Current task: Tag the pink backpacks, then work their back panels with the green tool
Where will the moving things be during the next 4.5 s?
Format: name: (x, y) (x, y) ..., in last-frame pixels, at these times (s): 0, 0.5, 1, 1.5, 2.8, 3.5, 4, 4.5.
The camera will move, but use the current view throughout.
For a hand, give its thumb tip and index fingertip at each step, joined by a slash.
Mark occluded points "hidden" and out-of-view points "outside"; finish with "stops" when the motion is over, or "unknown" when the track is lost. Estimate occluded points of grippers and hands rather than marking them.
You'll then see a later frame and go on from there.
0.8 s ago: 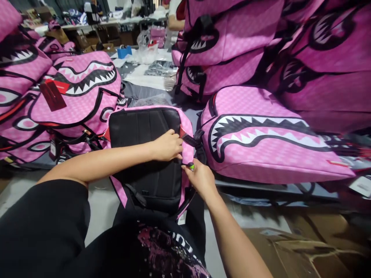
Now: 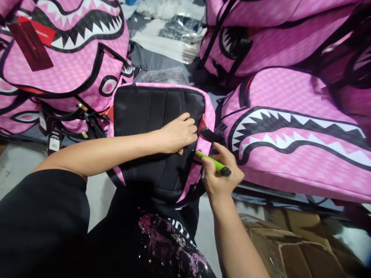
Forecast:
pink shark-mouth backpack: (161, 141) (157, 137) (156, 135) (156, 133) (157, 134) (155, 141) (148, 152) (160, 168)
green pen-shaped tool: (213, 163) (223, 149) (213, 151) (211, 152) (213, 151) (206, 159) (203, 173) (299, 227)
left hand: (184, 149)/(187, 139) (186, 147)/(184, 144) (186, 146)/(183, 143) (187, 144)/(183, 143) (186, 144)/(183, 144) (180, 145)/(181, 137) (169, 152)/(169, 147) (181, 157)/(173, 143)
right hand: (200, 157)/(206, 145) (197, 142)/(198, 149) (191, 144)/(193, 147) (190, 145)/(192, 148) (190, 143)/(192, 146) (190, 150)/(192, 147) (190, 165)/(191, 156) (223, 181)/(223, 159)

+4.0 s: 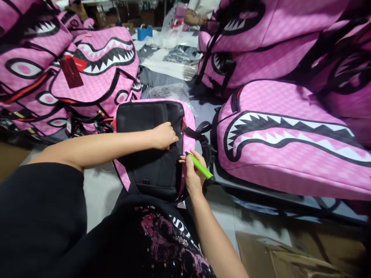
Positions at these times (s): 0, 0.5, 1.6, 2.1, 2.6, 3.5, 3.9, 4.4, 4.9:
pink shark-mouth backpack: (152, 148) (159, 149) (166, 175) (167, 170) (166, 167) (162, 159) (161, 156) stops
green pen-shaped tool: (199, 166) (246, 173) (183, 166) (183, 154) (180, 151) (168, 152) stops
left hand: (170, 149)/(171, 145) (174, 140)/(169, 131) (164, 152)/(177, 123) (167, 146)/(176, 124) (166, 145)/(174, 124) (167, 142)/(174, 124) (162, 136)/(172, 124) (166, 138)/(173, 122) (167, 139)/(173, 122)
right hand: (187, 158)/(189, 152) (199, 150)/(200, 136) (172, 160)/(169, 149) (173, 154)/(172, 150) (173, 154)/(169, 150) (164, 152)/(164, 149) stops

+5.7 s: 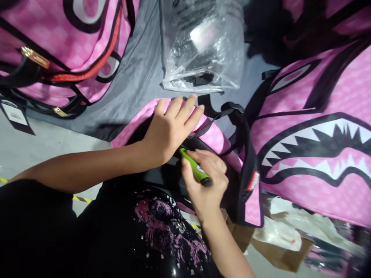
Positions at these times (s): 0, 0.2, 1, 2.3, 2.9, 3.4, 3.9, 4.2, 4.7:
pink shark-mouth backpack: (180, 158) (182, 163) (158, 172) (152, 176) (145, 172) (141, 169) (138, 168) stops
green pen-shaped tool: (195, 166) (196, 173) (181, 172) (135, 171) (125, 158) stops
left hand: (188, 133)/(204, 108) (184, 137)/(205, 114) (165, 141)/(190, 116) (116, 137)/(150, 118) (114, 135)/(138, 103) (111, 135)/(139, 102) (112, 134)/(139, 103) (116, 134)/(140, 102) (117, 134)/(140, 102)
right hand: (187, 162)/(188, 157) (184, 165)/(185, 161) (171, 166)/(173, 163) (125, 171)/(127, 162) (120, 159)/(120, 151) (118, 157)/(119, 149) stops

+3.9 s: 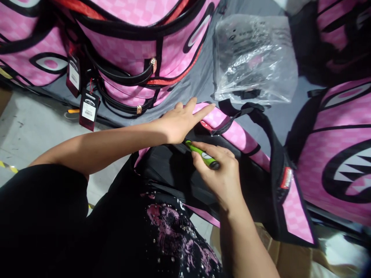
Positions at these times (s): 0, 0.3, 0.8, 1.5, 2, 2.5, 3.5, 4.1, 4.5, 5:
pink shark-mouth backpack: (208, 168) (207, 169) (207, 167) (207, 165) (204, 163) (209, 168) (211, 160) (208, 177) (206, 181) (210, 173)
green pen-shaped tool: (202, 154) (203, 156) (202, 154) (203, 154) (198, 152) outside (281, 95) (344, 127) (228, 148) (237, 156)
dark red hang tag: hidden hidden hidden hidden hidden hidden hidden (264, 119) (205, 136) hidden
left hand: (178, 133)/(214, 106) (181, 134)/(216, 105) (182, 134)/(216, 105) (182, 135)/(217, 104) (181, 134)/(215, 104) (179, 132)/(212, 105) (177, 130)/(207, 109) (181, 136)/(214, 103) (181, 142)/(189, 104) (169, 153)/(168, 119)
right hand: (195, 153)/(192, 146) (195, 153)/(194, 145) (194, 153)/(192, 145) (194, 151)/(192, 144) (194, 150)/(191, 143) (351, 119)/(332, 107) (252, 87)/(246, 91) (283, 117)/(277, 123) (221, 147)/(209, 144) (200, 154)/(194, 155)

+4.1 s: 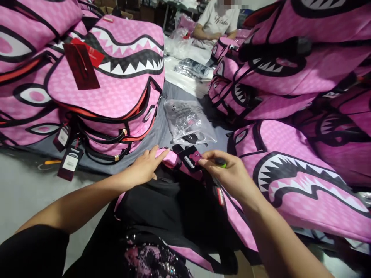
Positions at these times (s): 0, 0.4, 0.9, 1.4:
green pen-shaped tool: (221, 163) (183, 181) (192, 186) hidden
dark red hang tag: (192, 160) (167, 173) hidden hidden
left hand: (153, 175)/(169, 150) (152, 180)/(152, 152) (144, 191)/(140, 163) (141, 189)/(138, 164)
right hand: (198, 159)/(199, 162) (178, 180)/(171, 179) (168, 188)/(164, 190) (146, 187)/(142, 183)

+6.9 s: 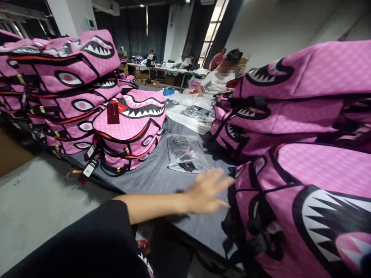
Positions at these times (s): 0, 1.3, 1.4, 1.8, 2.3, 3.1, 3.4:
pink shark-mouth backpack: (130, 120) (136, 189) (146, 190) (150, 195) (157, 209) (178, 206) (176, 204)
green pen-shaped tool: hidden hidden hidden (195, 252) (206, 246) (220, 239) (213, 234)
left hand: (230, 206)/(230, 178) (83, 178)/(95, 180) (94, 187)/(101, 186) (137, 247)/(147, 227) (188, 208)/(193, 202) (216, 209)/(215, 200) (215, 215)/(208, 201)

